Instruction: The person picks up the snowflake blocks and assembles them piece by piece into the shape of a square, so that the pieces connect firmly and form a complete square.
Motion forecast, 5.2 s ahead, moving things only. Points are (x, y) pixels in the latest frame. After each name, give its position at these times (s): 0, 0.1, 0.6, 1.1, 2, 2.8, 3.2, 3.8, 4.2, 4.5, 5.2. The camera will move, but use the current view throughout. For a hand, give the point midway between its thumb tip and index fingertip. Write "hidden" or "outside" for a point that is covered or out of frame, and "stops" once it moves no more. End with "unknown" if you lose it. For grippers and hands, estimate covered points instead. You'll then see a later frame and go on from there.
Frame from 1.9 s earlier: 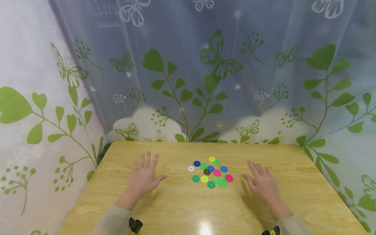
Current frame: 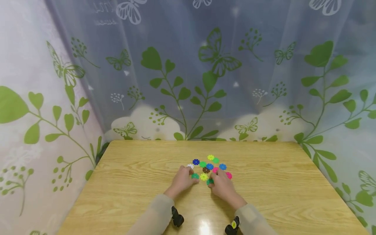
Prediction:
teal snowflake block: (210, 181) (210, 182) (210, 183) (211, 183) (208, 171) (203, 172) (203, 170) (199, 169) stops
left hand: (197, 174) (197, 174) (196, 174) (194, 173) (196, 166) (198, 168) (200, 167) (195, 166) stops
right hand: (208, 180) (209, 180) (210, 181) (209, 181) (207, 168) (203, 170) (203, 169) (215, 168) (222, 172) (222, 175) (220, 177)

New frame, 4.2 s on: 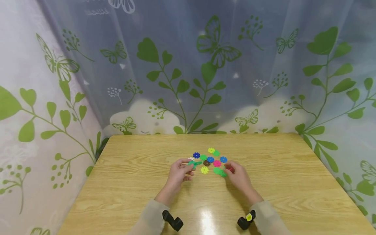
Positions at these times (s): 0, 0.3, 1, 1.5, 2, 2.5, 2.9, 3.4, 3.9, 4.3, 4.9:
light green snowflake block: (223, 173) (222, 173) (222, 172) (220, 170) (215, 168) (209, 165) (209, 165) (206, 169) stops
left hand: (193, 160) (193, 160) (193, 161) (192, 161) (194, 161) (195, 161) (196, 162) (197, 165) (196, 164) (197, 162) (201, 162)
right hand: (222, 166) (222, 168) (220, 171) (219, 168) (214, 164) (209, 161) (208, 161) (207, 164) (206, 164) (206, 163) (203, 165)

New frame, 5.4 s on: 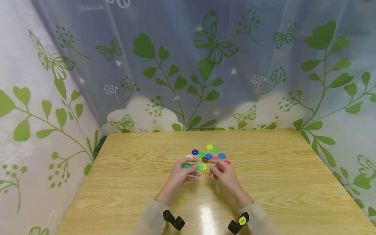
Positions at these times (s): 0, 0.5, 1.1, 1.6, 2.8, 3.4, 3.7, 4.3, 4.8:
pink snowflake block: (228, 163) (228, 163) (226, 163) (228, 164) (208, 167) (206, 167) (206, 168) (208, 164) (208, 165)
right hand: (208, 161) (225, 158) (226, 159) (225, 161) (209, 162) stops

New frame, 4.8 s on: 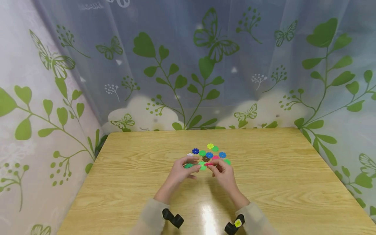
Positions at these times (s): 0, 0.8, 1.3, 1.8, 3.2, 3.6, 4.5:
light green snowflake block: (227, 162) (227, 162) (227, 162) hidden (227, 162) (225, 160) (210, 161)
left hand: (199, 159) (204, 167) (202, 166) (201, 165) (202, 167) (203, 165) (201, 164)
right hand: (207, 163) (205, 166) (209, 165) (220, 160) (225, 159) (223, 158) (209, 157)

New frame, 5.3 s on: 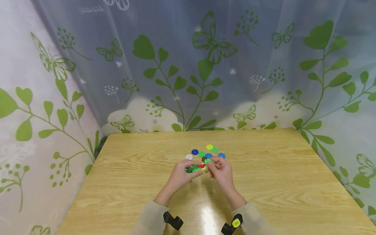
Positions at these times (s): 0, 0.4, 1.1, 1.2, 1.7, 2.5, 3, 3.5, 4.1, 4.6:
teal snowflake block: (189, 170) (188, 170) (185, 176) (185, 178) (187, 188) (186, 195) (187, 195) stops
teal snowflake block: (192, 170) (191, 171) (190, 173) (190, 174) (190, 183) (190, 189) (190, 188) stops
light green snowflake block: (196, 169) (194, 169) (195, 170) (195, 170) (195, 178) (193, 184) (193, 182) stops
light green snowflake block: (208, 163) (206, 164) (206, 164) (206, 164) (202, 166) (199, 170) (196, 168) (196, 167) stops
left hand: (203, 166) (202, 167) (196, 159) (196, 159) (201, 163) (201, 167) (199, 165) stops
right hand: (207, 159) (206, 161) (207, 160) (207, 160) (203, 160) (201, 161) (216, 154) (221, 152) (221, 153) (217, 156)

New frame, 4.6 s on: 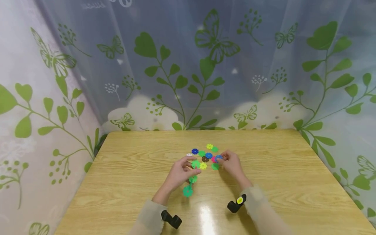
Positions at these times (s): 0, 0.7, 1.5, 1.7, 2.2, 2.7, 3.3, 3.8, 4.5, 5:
light green snowflake block: (196, 164) (196, 164) (197, 164) (197, 164) (196, 163) (196, 163) (193, 165) (190, 163) stops
blue snowflake block: (219, 159) (207, 163) (203, 164) (203, 164) (203, 164) (203, 165) (202, 166) (198, 165) stops
right hand: (217, 156) (206, 160) (204, 163) (204, 164) (202, 162) (202, 163) (200, 164) (210, 162) (214, 164) (214, 165)

